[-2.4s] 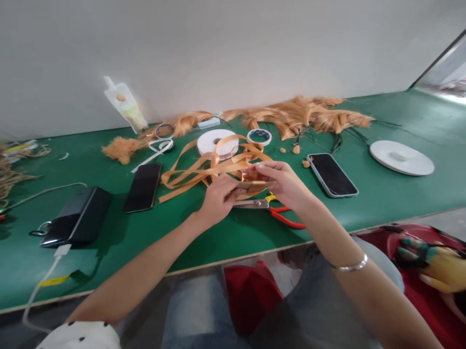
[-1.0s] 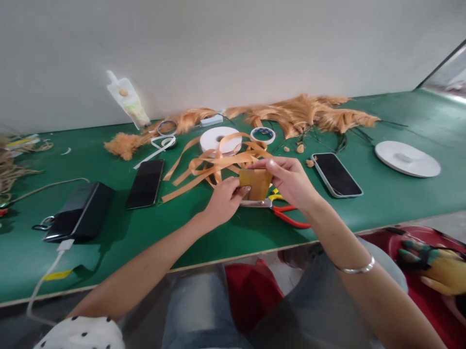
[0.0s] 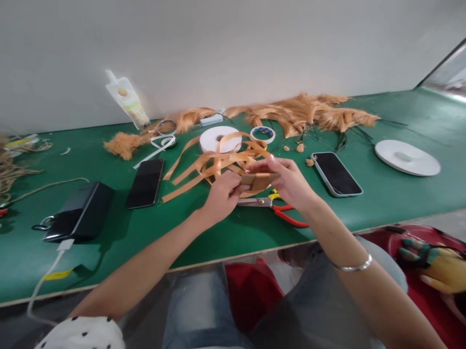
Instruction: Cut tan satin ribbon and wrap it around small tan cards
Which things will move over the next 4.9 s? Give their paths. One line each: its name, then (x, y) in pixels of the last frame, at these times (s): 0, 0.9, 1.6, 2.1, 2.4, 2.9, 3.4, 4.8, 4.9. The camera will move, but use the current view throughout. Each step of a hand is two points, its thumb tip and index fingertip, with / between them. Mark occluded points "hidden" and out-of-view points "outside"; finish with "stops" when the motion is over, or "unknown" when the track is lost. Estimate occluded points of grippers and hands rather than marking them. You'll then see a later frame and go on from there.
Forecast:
small tan cardboard card: (256, 181) (258, 188) (253, 182) (252, 185) (260, 191) (253, 182) (253, 185) (257, 182) (258, 183)
long tan satin ribbon strip: (255, 168) (260, 179) (256, 173) (257, 175) (260, 180) (255, 175) (257, 177) stops
left hand: (246, 184)/(243, 193) (239, 183)/(254, 180) (246, 183)/(238, 194) (236, 181)/(251, 170) (245, 187)/(258, 186) (247, 183)/(244, 193) (245, 181)/(246, 170) (240, 181)/(246, 163) (240, 184)/(256, 172)
right hand: (266, 155)/(253, 168) (257, 169)/(256, 163) (256, 171)/(253, 164) (258, 165)/(259, 159) (259, 167)/(258, 164) (263, 162)/(253, 168) (256, 169)/(254, 164) (261, 163)/(260, 158) (262, 164)/(261, 158)

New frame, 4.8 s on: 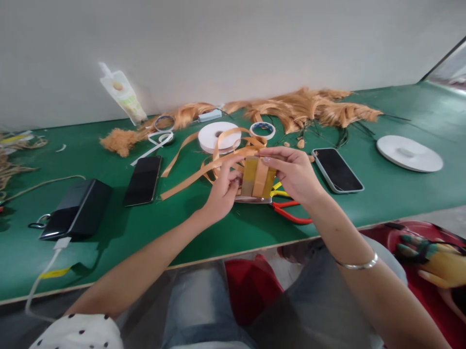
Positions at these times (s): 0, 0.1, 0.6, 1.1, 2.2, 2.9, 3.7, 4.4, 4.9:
small tan cardboard card: (258, 178) (259, 179) (257, 186) (256, 179) (261, 180) (258, 181) (255, 185) (255, 185) (247, 174)
long tan satin ribbon strip: (260, 172) (261, 173) (253, 169) (259, 173) (261, 173) (261, 174) (271, 191) (262, 184) (256, 170)
left hand: (240, 178)/(246, 159) (240, 180)/(256, 169) (245, 180)/(252, 182) (248, 181)/(240, 191) (245, 180)/(243, 189) (249, 180)/(237, 193) (244, 185)/(248, 190) (243, 184)/(240, 190) (236, 173)/(240, 173)
right hand: (262, 159)/(261, 154) (263, 160)/(261, 154) (261, 158)/(256, 161) (261, 166)/(259, 157) (274, 145)/(261, 159) (261, 163)/(258, 157) (271, 150)/(265, 154) (261, 161)/(259, 161) (267, 148)/(274, 151)

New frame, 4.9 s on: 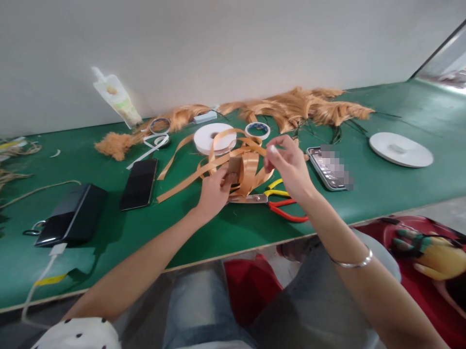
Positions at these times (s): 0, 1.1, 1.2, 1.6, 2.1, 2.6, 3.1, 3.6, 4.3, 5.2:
small tan cardboard card: (242, 174) (229, 164) (233, 171) (231, 180) (226, 162) (228, 167) (208, 149) (221, 160) (226, 160) (215, 169)
long tan satin ribbon strip: (250, 170) (242, 168) (244, 169) (246, 174) (246, 168) (254, 156) (248, 169) (249, 167) (250, 170) (257, 162)
left hand: (231, 174)/(235, 174) (224, 166)/(229, 164) (225, 171)/(231, 172) (226, 179)/(237, 181) (217, 166)/(224, 166) (219, 165)/(222, 170) (205, 154)/(207, 154) (226, 169)/(221, 164) (227, 173)/(225, 168) (224, 180)/(214, 183)
right hand: (260, 148)/(267, 150) (249, 172)/(244, 159) (253, 168)/(248, 159) (260, 162)/(258, 162) (262, 156)/(257, 142) (289, 135)/(292, 144) (281, 153)/(285, 143) (245, 174)/(237, 158) (267, 166)/(264, 173) (293, 134)/(292, 144)

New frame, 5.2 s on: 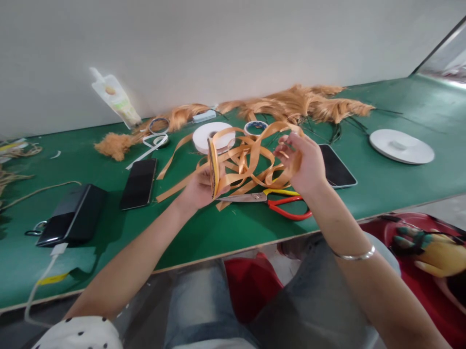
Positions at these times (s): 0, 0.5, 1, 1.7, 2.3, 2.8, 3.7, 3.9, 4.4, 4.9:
small tan cardboard card: (213, 168) (215, 161) (225, 173) (242, 178) (248, 180) (246, 179) (228, 157) (228, 158) (222, 153) (172, 134)
long tan satin ribbon strip: (255, 160) (249, 163) (244, 167) (246, 164) (253, 163) (250, 164) (250, 165) (250, 165) (247, 167) (229, 168)
left hand: (222, 178)/(213, 181) (222, 171)/(213, 172) (228, 183)/(220, 180) (233, 182)/(237, 179) (244, 179)/(240, 187) (243, 178)/(243, 182) (225, 163)/(228, 166) (225, 162)/(226, 165) (227, 163)/(224, 158) (186, 140)/(179, 140)
right hand: (291, 132)/(291, 142) (235, 178)/(231, 175) (247, 169)/(244, 178) (248, 160)/(256, 159) (256, 161)/(262, 156) (252, 165)/(261, 158) (238, 180)/(242, 178) (238, 180)/(241, 178) (238, 186)/(237, 184) (266, 171)/(256, 179)

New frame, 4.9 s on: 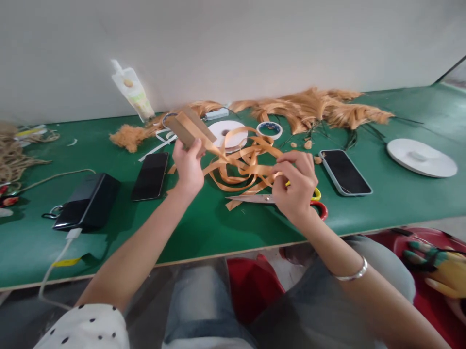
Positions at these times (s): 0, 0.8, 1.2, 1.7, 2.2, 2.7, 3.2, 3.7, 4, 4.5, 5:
small tan cardboard card: (189, 130) (262, 198) (260, 193) (247, 176) (242, 172) (238, 154) (238, 151) (229, 145) (239, 155) (255, 170) (256, 175)
long tan satin ribbon strip: (244, 168) (261, 173) (266, 165) (270, 166) (274, 173) (271, 180) (270, 180) (263, 174) (267, 172) (276, 169) (274, 165)
left hand: (202, 137)/(195, 136) (254, 195)/(249, 195) (249, 187)/(249, 191) (239, 172)/(241, 180) (238, 172)/(234, 180) (242, 168)/(238, 163) (242, 164)/(237, 160) (231, 155)/(225, 154) (241, 165)/(240, 158) (252, 180)/(253, 170) (253, 184)/(254, 175)
right hand: (282, 173)/(272, 181) (250, 180)/(255, 182) (259, 171)/(260, 174) (261, 174)/(261, 175) (263, 173)/(261, 173) (246, 186)/(239, 184) (246, 187)/(239, 183) (246, 188)/(239, 193) (251, 182)/(248, 183) (271, 168)/(260, 151) (272, 160)/(271, 148)

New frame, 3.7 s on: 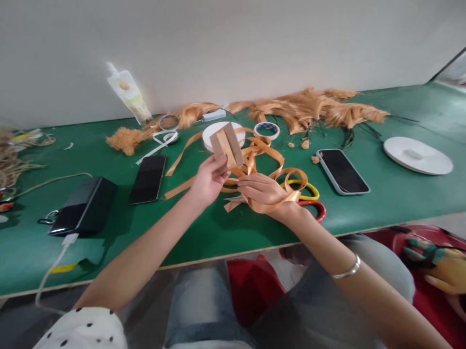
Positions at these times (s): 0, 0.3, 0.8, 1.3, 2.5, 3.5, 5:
small tan cardboard card: (226, 146) (236, 156) (252, 171) (254, 176) (237, 156) (246, 170) (237, 157)
long tan satin ribbon strip: (261, 174) (265, 173) (274, 169) (271, 165) (271, 175) (279, 192) (267, 191)
left hand: (228, 156)/(223, 156) (238, 166)/(237, 159) (250, 181)/(250, 171) (251, 185)/(251, 176) (220, 163)/(227, 168) (229, 169)/(232, 175) (238, 161)/(235, 167)
right hand: (243, 189)/(237, 194) (248, 183)/(246, 184) (269, 169)/(257, 152) (269, 160)/(268, 148) (322, 134)/(318, 122) (264, 178)/(273, 169) (244, 179)/(244, 181)

